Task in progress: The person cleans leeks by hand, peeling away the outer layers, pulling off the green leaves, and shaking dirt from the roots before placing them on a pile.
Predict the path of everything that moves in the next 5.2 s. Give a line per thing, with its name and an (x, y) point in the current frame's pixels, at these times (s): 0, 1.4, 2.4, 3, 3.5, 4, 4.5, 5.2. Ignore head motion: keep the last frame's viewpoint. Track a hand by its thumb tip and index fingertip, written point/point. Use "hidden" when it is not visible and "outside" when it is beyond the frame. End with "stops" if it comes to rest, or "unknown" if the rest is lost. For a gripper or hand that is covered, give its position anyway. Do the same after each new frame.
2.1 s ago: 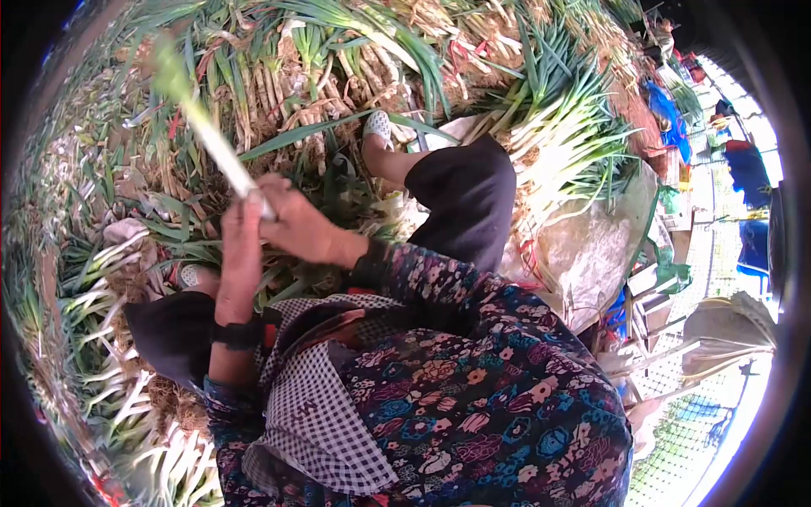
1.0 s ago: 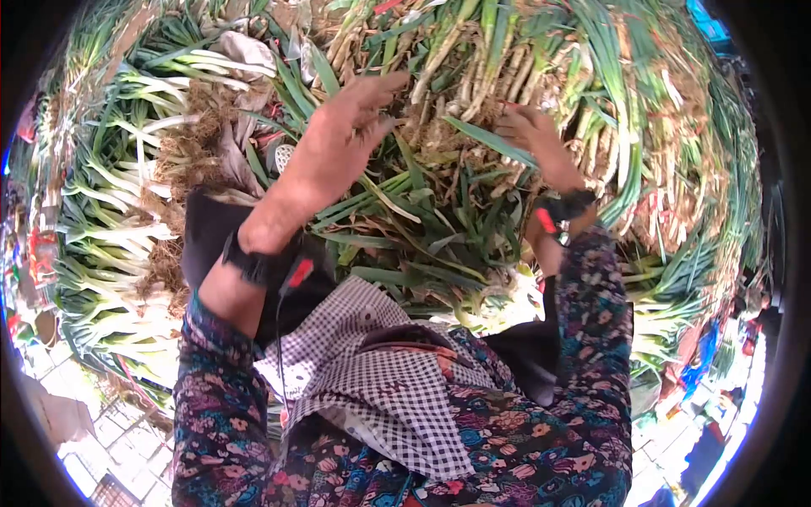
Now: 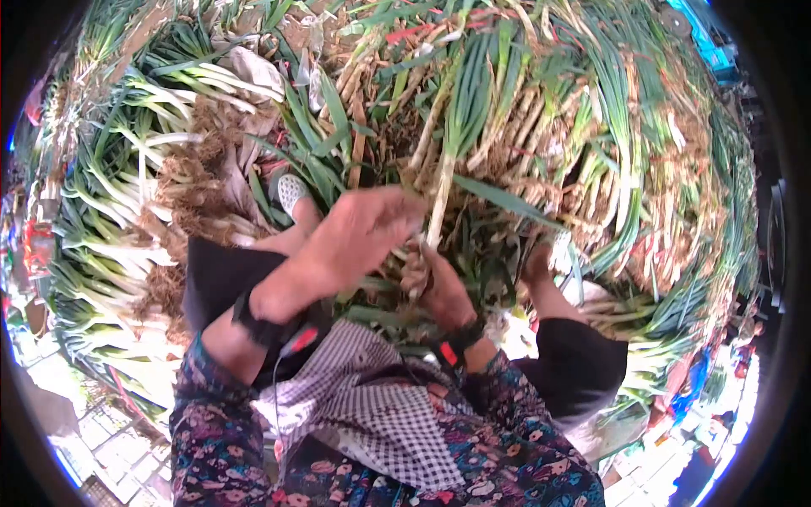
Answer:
long leek with green leaves: (450, 155) (437, 160) (486, 236) (499, 201) (567, 176) (502, 223) (488, 235) (521, 236)
long green leek leaf: hidden hidden (248, 124) (267, 312) (331, 152) hidden hidden hidden
left hand: (417, 221)/(418, 208) (404, 162)/(414, 136) (481, 263)/(468, 200) (493, 231)/(458, 230) (468, 151)/(461, 122) (515, 220)/(542, 198) (527, 220)/(553, 202) (506, 242)/(490, 233)
right hand: (424, 245)/(413, 247) (450, 279)/(454, 270) (441, 331)/(443, 327) (450, 333)/(445, 326) (492, 293)/(499, 279) (438, 335)/(430, 317) (433, 339)/(424, 325) (463, 310)/(455, 299)

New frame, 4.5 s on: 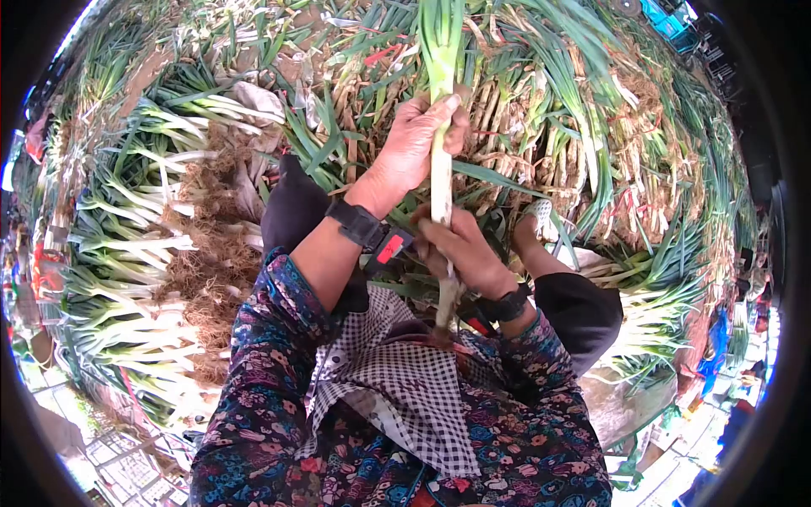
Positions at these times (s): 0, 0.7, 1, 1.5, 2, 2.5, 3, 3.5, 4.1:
long leek with green leaves: (442, 127) (462, 121) (483, 110) (405, 105) (366, 107) (389, 82) (404, 93) (406, 103) (347, 94)
left hand: (457, 101)/(478, 100) (449, 116)/(437, 112) (397, 67)/(416, 77) (392, 63)/(404, 61) (310, 53)/(328, 47) (358, 56)/(361, 50) (374, 61)/(371, 51) (385, 72)/(385, 58) (324, 64)/(345, 64)
right hand: (426, 228)/(418, 225) (444, 199)/(437, 194) (456, 195)/(446, 187) (427, 177)/(423, 148) (458, 280)/(453, 263) (447, 136)/(459, 121) (479, 130)/(480, 130) (459, 161)/(460, 151) (416, 206)/(417, 181)

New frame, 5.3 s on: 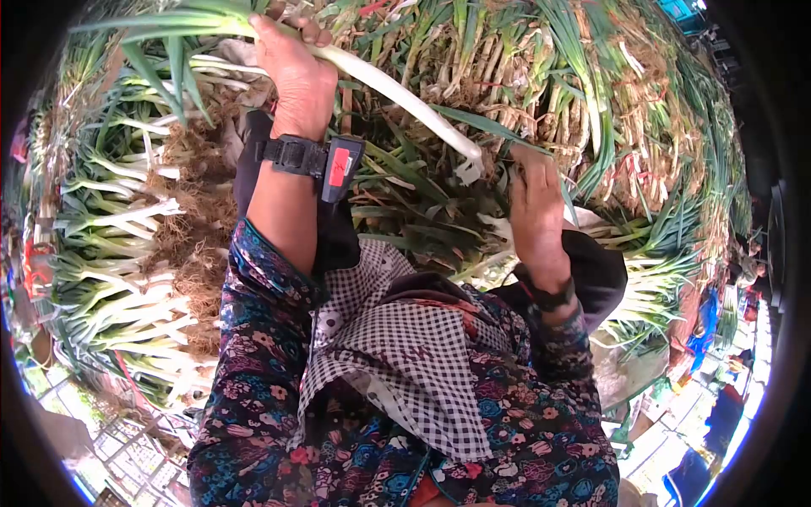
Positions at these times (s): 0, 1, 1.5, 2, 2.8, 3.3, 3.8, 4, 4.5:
long leek with green leaves: (352, 66) (372, 78) (372, 78) (367, 86) (112, 110) hidden hidden hidden hidden
thick leek with green leaves: hidden hidden hidden hidden hidden hidden (415, 49) (434, 38) (459, 128)
left hand: (253, 15)/(290, 5) outside outside/(336, 7) (332, 8)/(349, 25) (96, 83)/(97, 81) (355, 86)/(364, 86) (340, 82)/(355, 88) (357, 79)/(370, 86) (430, 92)/(433, 99)
right hand: (517, 175)/(516, 151) (476, 148)/(465, 147) (482, 174)/(491, 150) (514, 245)/(518, 217) (419, 196)/(416, 189) (462, 67)/(465, 68) (400, 80)/(398, 92) (435, 70)/(433, 80) (484, 240)/(480, 242)

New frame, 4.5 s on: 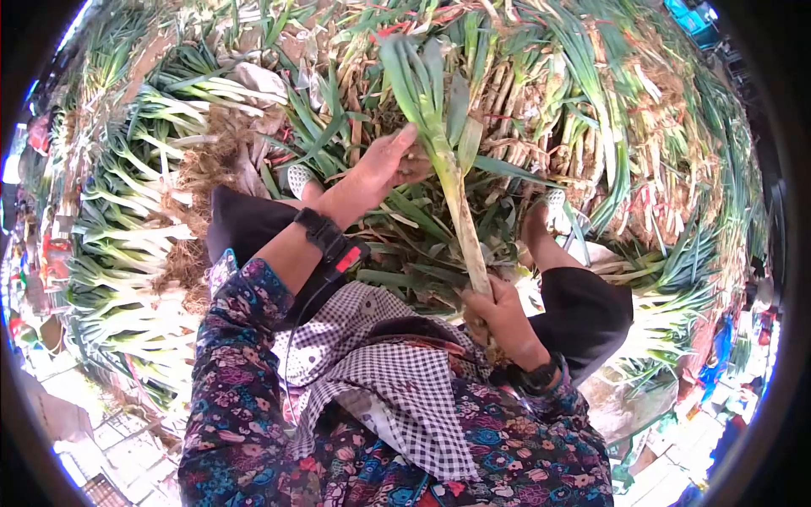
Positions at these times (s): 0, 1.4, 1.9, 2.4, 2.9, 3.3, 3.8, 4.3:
thick leek with green leaves: (449, 175) (398, 120) (400, 128) (401, 116) (385, 113) (331, 113) (385, 121) (372, 122)
left hand: (420, 136)/(426, 142) (374, 99)/(362, 50) (361, 37)/(384, 31) (366, 48)/(387, 49) (334, 51)/(380, 61) (247, 41)/(298, 38) (308, 36)/(346, 26) (296, 36)/(324, 22)
right hand: (467, 292)/(465, 293) (436, 240)/(440, 228) (416, 128)/(413, 113) (435, 173)/(426, 154) (414, 195)/(412, 158) (460, 242)/(459, 227) (407, 163)/(422, 137) (409, 246)/(404, 238)

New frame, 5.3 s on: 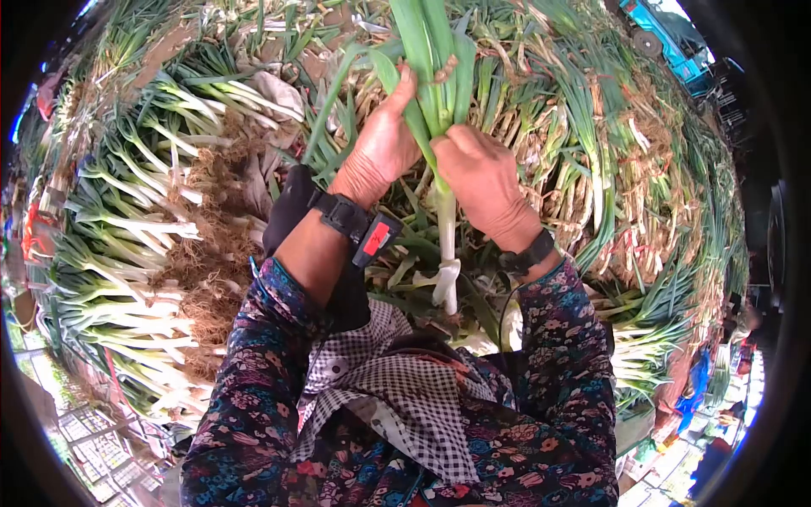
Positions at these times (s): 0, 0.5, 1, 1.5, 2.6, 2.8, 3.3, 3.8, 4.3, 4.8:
thick leek with green leaves: (441, 158) (446, 178) (430, 162) (421, 157) (399, 157) (401, 159) (403, 156) (384, 154) (348, 138) (389, 70)
left hand: (403, 65)/(444, 61) (422, 80)/(455, 84) (387, 66)/(406, 59) (371, 48)/(403, 58) (332, 46)/(378, 51) (334, 47)/(377, 53) (381, 65)/(398, 84) (329, 51)/(356, 60) (292, 62)/(323, 67) (425, 118)/(418, 112)
right hand: (452, 158)/(446, 144) (529, 90)/(532, 85) (457, 191)/(466, 177) (456, 206)/(458, 204) (467, 251)/(458, 231) (445, 278)/(433, 259) (438, 210)/(429, 204) (468, 298)/(464, 293) (494, 299)/(494, 288) (420, 241)/(426, 233)

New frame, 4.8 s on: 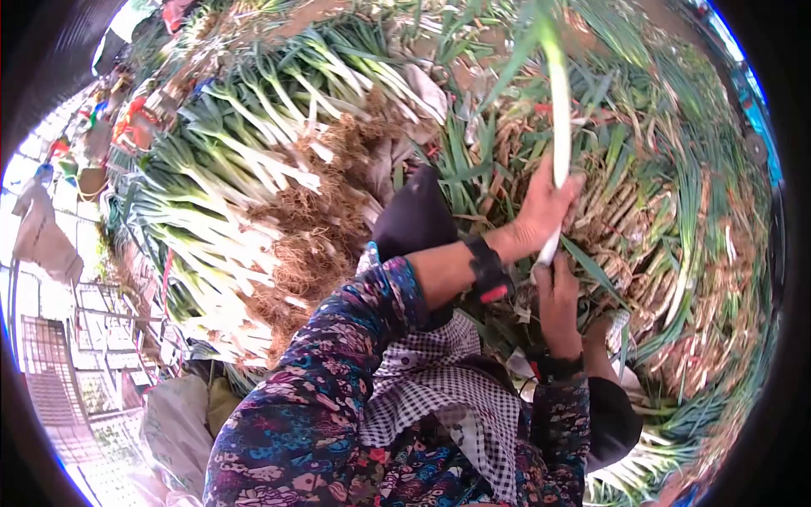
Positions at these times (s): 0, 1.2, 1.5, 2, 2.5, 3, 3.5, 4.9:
leek with dry outer skin: hidden hidden hidden (605, 185) (587, 231) (600, 293) (613, 190) (611, 180)
left hand: (579, 169)/(572, 161) (576, 189)/(575, 182) (563, 193)/(565, 196) (572, 205)/(574, 212) (572, 224)/(566, 227) (601, 262)/(602, 271) (620, 192)/(616, 179) (616, 186)/(610, 171)
right hand: (534, 274)/(541, 269) (574, 225)/(577, 221) (604, 212)/(607, 215) (577, 207)/(585, 216) (546, 315)/(541, 307) (548, 412)/(545, 394) (590, 327)/(601, 308) (553, 290)/(563, 289)

